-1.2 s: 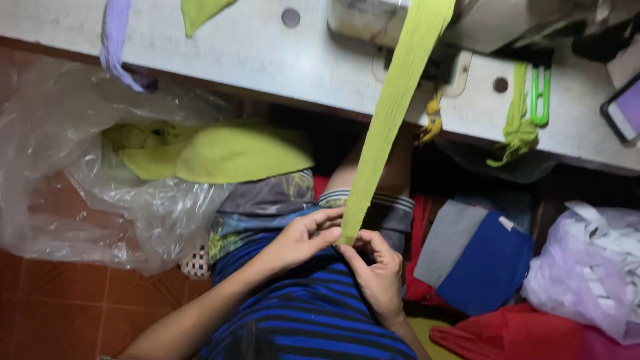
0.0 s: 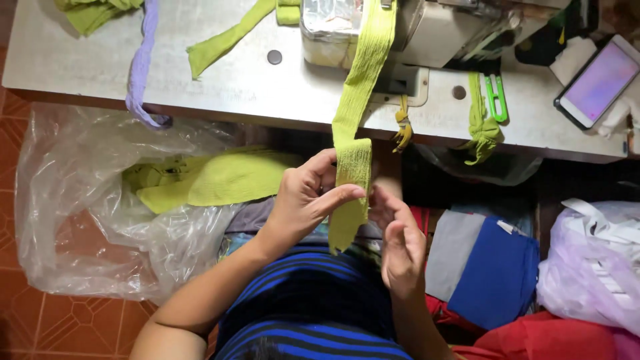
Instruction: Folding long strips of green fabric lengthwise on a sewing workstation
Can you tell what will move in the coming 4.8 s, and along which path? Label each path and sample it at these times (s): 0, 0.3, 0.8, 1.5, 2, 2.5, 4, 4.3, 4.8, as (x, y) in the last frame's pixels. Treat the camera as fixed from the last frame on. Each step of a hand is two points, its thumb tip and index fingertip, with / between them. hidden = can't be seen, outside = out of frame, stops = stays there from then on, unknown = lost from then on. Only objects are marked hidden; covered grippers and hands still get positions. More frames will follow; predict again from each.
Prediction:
long green fabric strip: (352, 108) (347, 105) (364, 167) (365, 144) (374, 82) (381, 53) outside outside outside
left hand: (363, 190)/(358, 161) (357, 179)/(343, 157) (325, 127)/(309, 146) (373, 54)/(358, 37) outside outside outside outside (347, 18)/outside
right hand: (396, 227)/(377, 192) (330, 235)/(346, 200) (346, 321)/(342, 323) (341, 296)/(343, 296) (350, 228)/(357, 235) (354, 159)/(375, 136) (405, 74)/(402, 58) (404, 70)/(401, 51) (407, 65)/(399, 48)

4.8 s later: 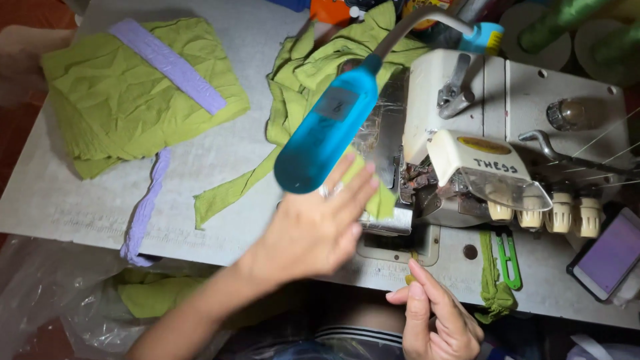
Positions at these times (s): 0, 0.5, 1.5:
long green fabric strip: (366, 188) (361, 133) (361, 115)
left hand: (361, 223)/(376, 178) (401, 237)/(414, 194) (374, 193)/(391, 143)
right hand: (421, 284)/(413, 260) (406, 234)/(415, 225) (421, 251)/(426, 245)

